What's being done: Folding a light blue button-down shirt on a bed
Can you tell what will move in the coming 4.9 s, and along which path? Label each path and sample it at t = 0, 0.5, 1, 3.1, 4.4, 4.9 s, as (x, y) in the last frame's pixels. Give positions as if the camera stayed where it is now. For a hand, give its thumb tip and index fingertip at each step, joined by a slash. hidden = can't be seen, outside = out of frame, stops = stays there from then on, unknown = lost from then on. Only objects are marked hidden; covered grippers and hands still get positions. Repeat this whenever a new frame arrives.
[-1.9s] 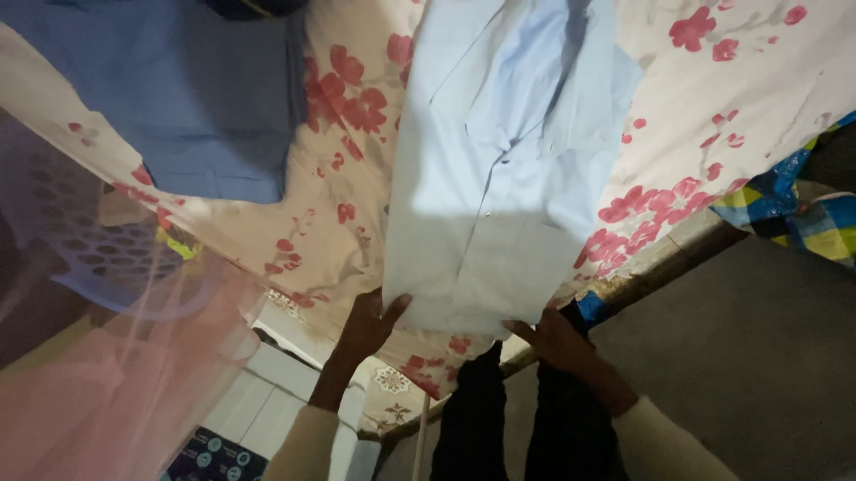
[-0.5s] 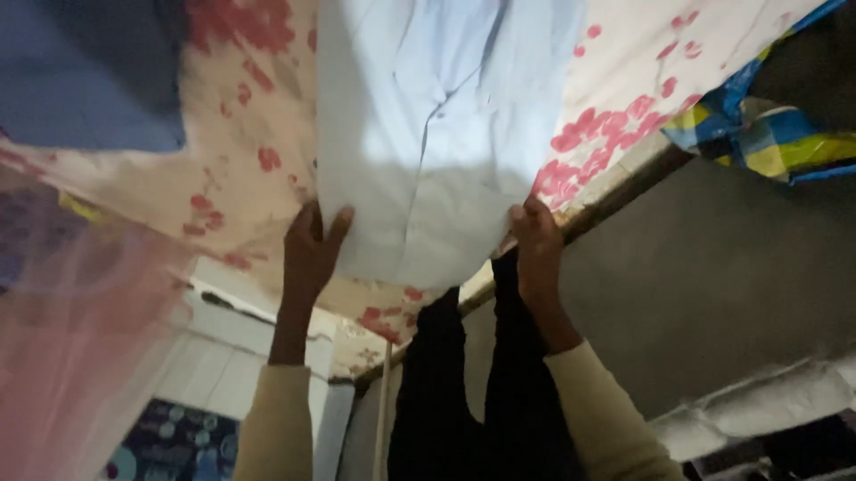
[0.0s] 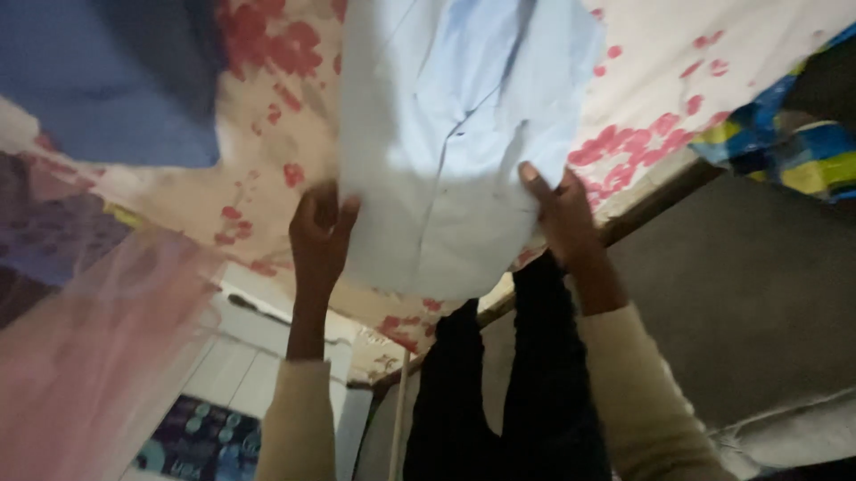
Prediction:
light blue button-down shirt: (457, 134) (454, 133) (453, 137) hidden (485, 112) (560, 25)
left hand: (358, 195)/(339, 200) (393, 81)/(387, 62) (419, 60)/(398, 39) unknown
right hand: (522, 163)/(526, 172) (541, 109)/(558, 122) (563, 136)/(533, 51) unknown

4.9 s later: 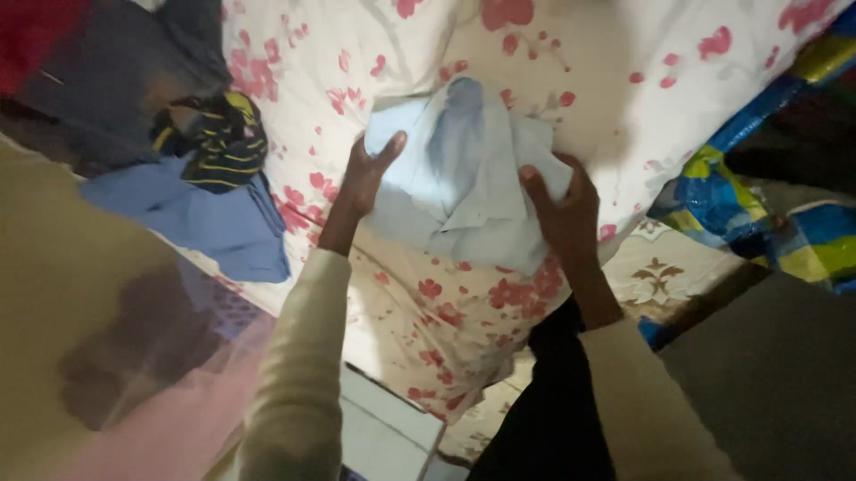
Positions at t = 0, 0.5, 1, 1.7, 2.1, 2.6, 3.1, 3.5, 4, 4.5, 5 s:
light blue button-down shirt: (461, 180) (460, 179) (440, 222) (469, 198) (471, 190) (448, 205) (457, 205) (455, 211) (451, 225) (466, 205) (474, 239)
left hand: (411, 131)/(398, 124) (408, 122)/(399, 116) (360, 178)/(367, 152) (401, 120)/(401, 106) (415, 100)/(410, 93) (396, 148)/(381, 143) (417, 161)/(420, 160) (406, 171)/(411, 164) (411, 166)/(395, 138) (476, 178)/(502, 151) (439, 189)/(448, 180)
right hand: (522, 172)/(553, 155) (522, 163)/(537, 150) (525, 226)/(536, 216) (565, 215)/(586, 206) (555, 167)/(572, 152) (529, 192)/(555, 185) (521, 203)/(533, 192) (537, 236)/(546, 226) (525, 228)/(552, 214) (473, 192)/(485, 153) (578, 252)/(611, 245)

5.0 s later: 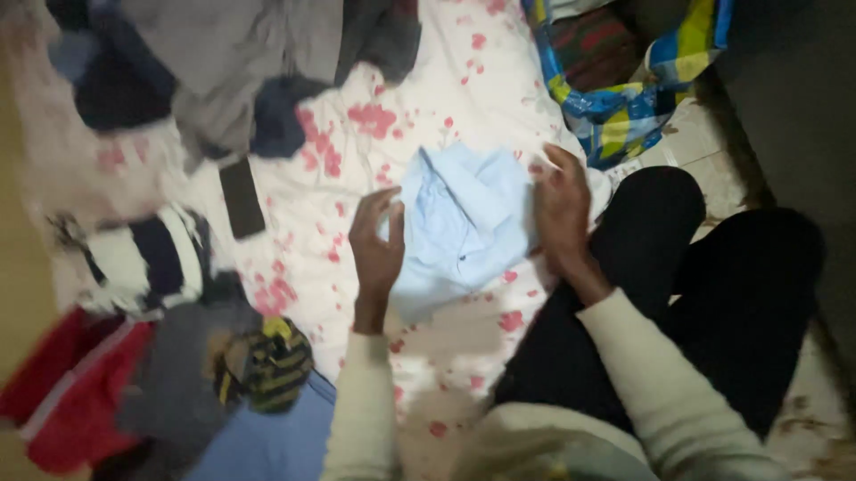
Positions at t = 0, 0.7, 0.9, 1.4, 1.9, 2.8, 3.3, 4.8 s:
light blue button-down shirt: (463, 227) (467, 228) (460, 226) (455, 225) (445, 224) (446, 227) (442, 227) (456, 224)
left hand: (402, 205)/(400, 190) (487, 146)/(475, 149) (463, 140)/(454, 144) (463, 142)/(449, 149) (414, 240)/(394, 214) (361, 216)/(357, 212) (381, 200)/(360, 200) (339, 280)/(368, 282)
right hand: (535, 175)/(542, 147) (534, 229)/(565, 189) (533, 224)/(549, 190) (545, 211)/(543, 193) (508, 239)/(510, 198) (514, 238)/(516, 207) (514, 237)/(517, 207) (567, 161)/(568, 159)

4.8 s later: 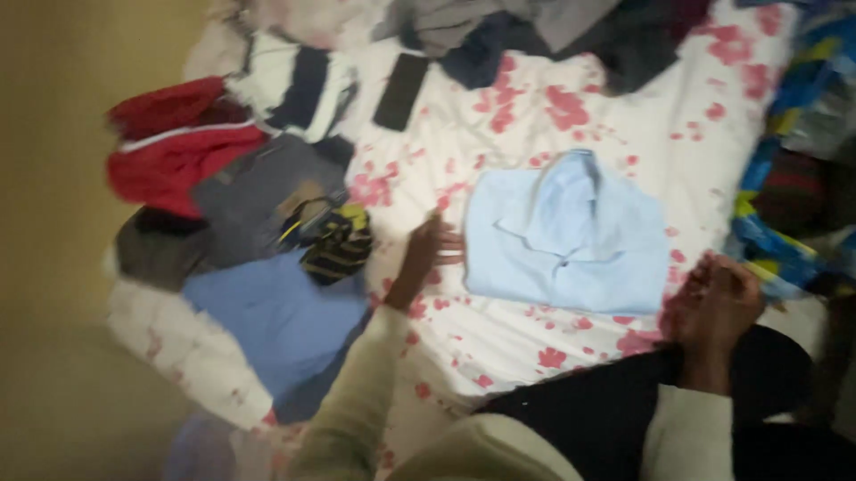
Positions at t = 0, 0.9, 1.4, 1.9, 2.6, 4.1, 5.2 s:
light blue button-down shirt: (567, 240) (553, 230) (555, 237) (561, 237) (589, 245) (570, 219) (574, 207)
left hand: (439, 210)/(455, 230) (510, 218)/(488, 209) (501, 201)/(474, 185) (597, 144)/(566, 143) (612, 189)/(596, 172) (539, 178)/(538, 164) (453, 189)/(457, 186)
right hand: (715, 264)/(719, 262) (697, 275)/(687, 278) (686, 296)/(682, 292) (559, 315)/(555, 301) (587, 285)/(593, 272) (635, 243)/(644, 234) (603, 231)/(623, 194)

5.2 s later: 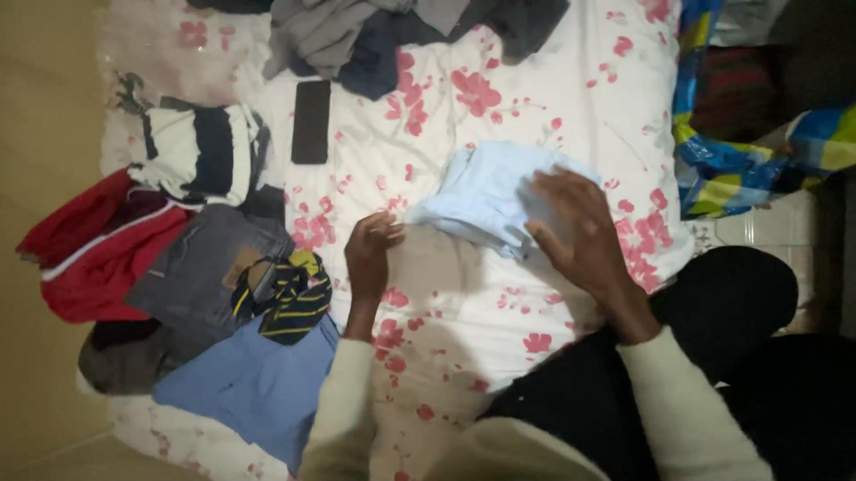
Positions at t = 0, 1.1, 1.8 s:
left hand: (378, 219)/(383, 212) (416, 213)/(412, 212) (435, 180)/(437, 183)
right hand: (525, 225)/(533, 181) (529, 224)/(536, 240) (536, 205)/(564, 231)

